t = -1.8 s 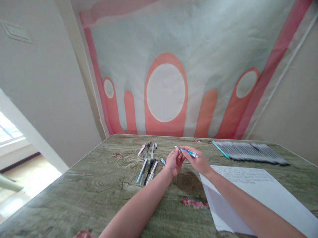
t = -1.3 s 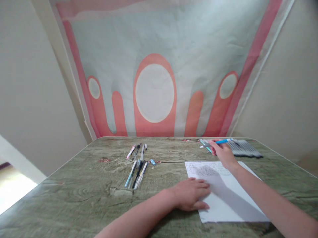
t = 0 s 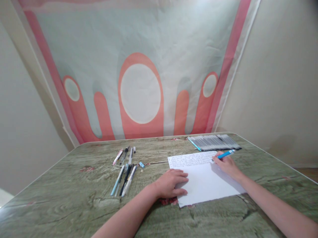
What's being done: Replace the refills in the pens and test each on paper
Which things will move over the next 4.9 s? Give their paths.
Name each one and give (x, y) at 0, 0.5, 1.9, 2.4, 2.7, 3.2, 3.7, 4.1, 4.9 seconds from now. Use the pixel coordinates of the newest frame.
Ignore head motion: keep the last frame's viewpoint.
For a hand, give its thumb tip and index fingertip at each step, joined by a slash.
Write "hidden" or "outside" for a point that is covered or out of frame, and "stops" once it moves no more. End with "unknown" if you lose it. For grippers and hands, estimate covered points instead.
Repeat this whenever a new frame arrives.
blue pen: (224, 155) (224, 155) (225, 155) (225, 155) (222, 158) (189, 177) (188, 176) (186, 172) (187, 142)
right hand: (214, 158)/(216, 161) (214, 158)/(216, 161) (215, 158)/(217, 161) (215, 157)/(215, 159) (214, 157)/(211, 155) (183, 171)/(182, 169) (183, 171)/(181, 168) (186, 167)/(182, 158) (189, 143)/(189, 142)

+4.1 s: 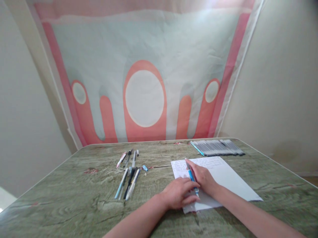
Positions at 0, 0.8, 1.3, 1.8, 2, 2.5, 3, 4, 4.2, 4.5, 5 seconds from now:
blue pen: (191, 176) (190, 146) (193, 146) (196, 151) stops
white pen barrel: (133, 184) (133, 184) (133, 184) (133, 184) (133, 184) (133, 184) (136, 180) (140, 175) (154, 177) (157, 178) (157, 177)
pen refill: hidden hidden hidden hidden hidden hidden hidden hidden (155, 163) (158, 165) (171, 151)
left hand: (199, 201)/(200, 188) (196, 209)/(194, 192) (196, 208)/(193, 193) (181, 186)/(181, 181) (163, 172)/(164, 172) (135, 177)/(135, 175) (137, 181)/(137, 177) (143, 167)/(144, 166) (156, 168)/(155, 171) (159, 169)/(158, 172) (159, 169)/(162, 167)
right hand: (191, 171)/(186, 162) (192, 147)/(192, 146) (194, 148)/(195, 146) (179, 153)/(178, 150) (166, 163)/(164, 161) (149, 177)/(146, 175) (147, 178)/(147, 178) (154, 162)/(154, 166) (157, 159)/(156, 162) (159, 159)/(157, 164) (174, 143)/(174, 145)

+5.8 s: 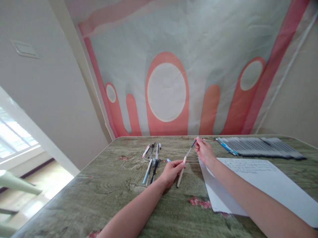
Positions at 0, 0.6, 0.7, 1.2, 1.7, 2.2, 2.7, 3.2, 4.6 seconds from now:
pen refill: (191, 147) (191, 147) (190, 147) (183, 152) hidden hidden hidden hidden hidden
left hand: (184, 164)/(187, 164) (186, 165)/(189, 167) (185, 165)/(188, 166) (182, 162)/(185, 160) (182, 161)/(185, 160) (182, 161)/(185, 160) (182, 161)/(186, 162) (182, 161)/(185, 161) (179, 159)/(182, 158)
right hand: (197, 138)/(196, 140) (196, 136)/(193, 138) (195, 137)/(192, 139) (186, 145)/(186, 147) (185, 148)/(184, 147) (185, 148)/(184, 149) (183, 151)/(182, 153) (182, 153)/(183, 156) (186, 144)/(178, 154)

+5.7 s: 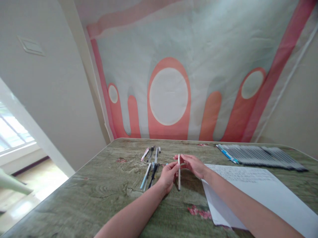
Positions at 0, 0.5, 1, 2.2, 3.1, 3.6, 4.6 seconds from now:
white pen barrel: (179, 173) (179, 173) (179, 174) (181, 172) (271, 166) (286, 175) (285, 175)
small white pen tip: (179, 156) (179, 156) (180, 160) (177, 155) (230, 170) (265, 179) (264, 179)
left hand: (181, 165)/(183, 163) (181, 165)/(183, 163) (181, 165)/(184, 164) (180, 163)/(178, 163) (214, 214)/(221, 200) (215, 210)/(222, 201) (215, 209)/(222, 201)
right hand: (182, 155)/(177, 158) (181, 156)/(179, 160) (181, 157)/(179, 160) (179, 164)/(174, 161) (251, 168)/(251, 170) (268, 175)/(271, 180) (269, 176)/(272, 180)

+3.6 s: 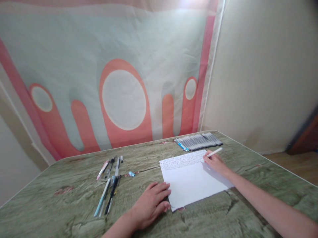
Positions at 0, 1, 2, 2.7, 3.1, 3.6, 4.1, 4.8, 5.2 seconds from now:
white pen barrel: (213, 153) (212, 154) (216, 153) (154, 171) (151, 181) (153, 171) (155, 170) (149, 175) (146, 177)
light blue pen cap: (131, 174) (131, 174) (131, 174) (131, 174) (135, 175) (139, 176) (141, 177) (143, 180) (141, 181)
small white pen tip: (204, 161) (203, 160) (206, 159) (150, 167) (144, 172) (145, 173) (147, 173) hidden hidden
left hand: (169, 205)/(175, 193) (168, 205)/(175, 193) (168, 205)/(175, 194) (151, 190)/(155, 186) (132, 180)/(138, 175) (138, 179)/(140, 176) (141, 180)/(143, 177) (145, 180)/(148, 179) (144, 180)/(146, 180)
right hand: (205, 157)/(207, 160) (205, 158)/(207, 160) (207, 157)/(208, 159) (151, 170)/(148, 166) (149, 179)/(146, 174) (151, 171)/(148, 173) (153, 169)/(152, 171) (149, 175)/(147, 176) (155, 165)/(151, 171)

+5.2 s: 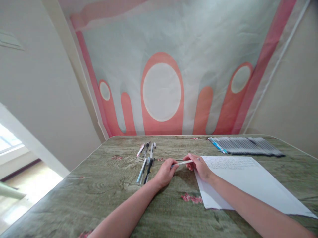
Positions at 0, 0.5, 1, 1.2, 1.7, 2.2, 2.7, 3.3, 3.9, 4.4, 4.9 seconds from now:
white pen barrel: (184, 163) (204, 141) (213, 143) (213, 145) (214, 145) stops
light blue pen cap: (174, 165) (196, 138) (208, 139) stops
black pen: (148, 172) (148, 172) (148, 172) (148, 172) (148, 172) (148, 172) (148, 172) (148, 172) (150, 174) (160, 174) (161, 174)
left hand: (178, 165)/(178, 166) (174, 161)/(174, 155) (175, 164)/(176, 161) (174, 164)/(176, 162) (174, 164)/(177, 162) (168, 162)/(170, 158) (149, 153)/(150, 154) (153, 163)/(152, 161) (155, 165)/(153, 163) (163, 165)/(161, 163) (162, 169)/(161, 163)
right hand: (190, 155)/(184, 160) (205, 142)/(202, 142) (217, 147)/(218, 147) (217, 148)/(220, 148) (219, 147)/(221, 149) (203, 153)/(203, 155) (198, 159)/(197, 159) (185, 166)/(186, 169) (183, 170)/(184, 173) (175, 173)/(175, 172) (168, 168)/(167, 168)

